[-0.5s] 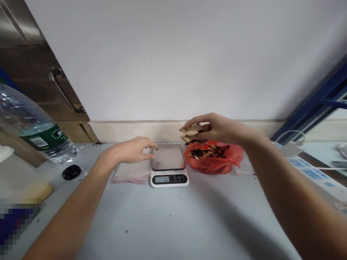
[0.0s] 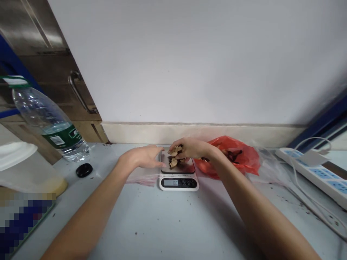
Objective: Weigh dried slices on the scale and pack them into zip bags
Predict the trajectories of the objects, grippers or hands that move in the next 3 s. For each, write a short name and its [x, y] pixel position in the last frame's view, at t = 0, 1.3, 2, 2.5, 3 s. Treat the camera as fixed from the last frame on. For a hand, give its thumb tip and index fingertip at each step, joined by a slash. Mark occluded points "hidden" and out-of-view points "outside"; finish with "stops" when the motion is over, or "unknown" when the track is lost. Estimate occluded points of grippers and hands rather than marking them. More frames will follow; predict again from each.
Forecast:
red plastic bag of dried slices: [229, 157] [229, 157] [222, 160] [225, 158] [225, 158]
left hand: [165, 167]/[164, 155] [172, 157]/[169, 148] [165, 153]/[167, 145] [165, 154]/[167, 145] [164, 156]/[166, 147]
right hand: [177, 159]/[167, 156] [193, 152]/[175, 146] [216, 156]/[205, 151] [207, 137]/[202, 128] [185, 165]/[173, 157]

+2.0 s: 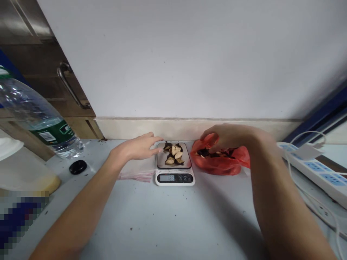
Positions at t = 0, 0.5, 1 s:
right hand: [212, 151]/[201, 146] [204, 132]/[199, 123] [181, 161]/[169, 153]

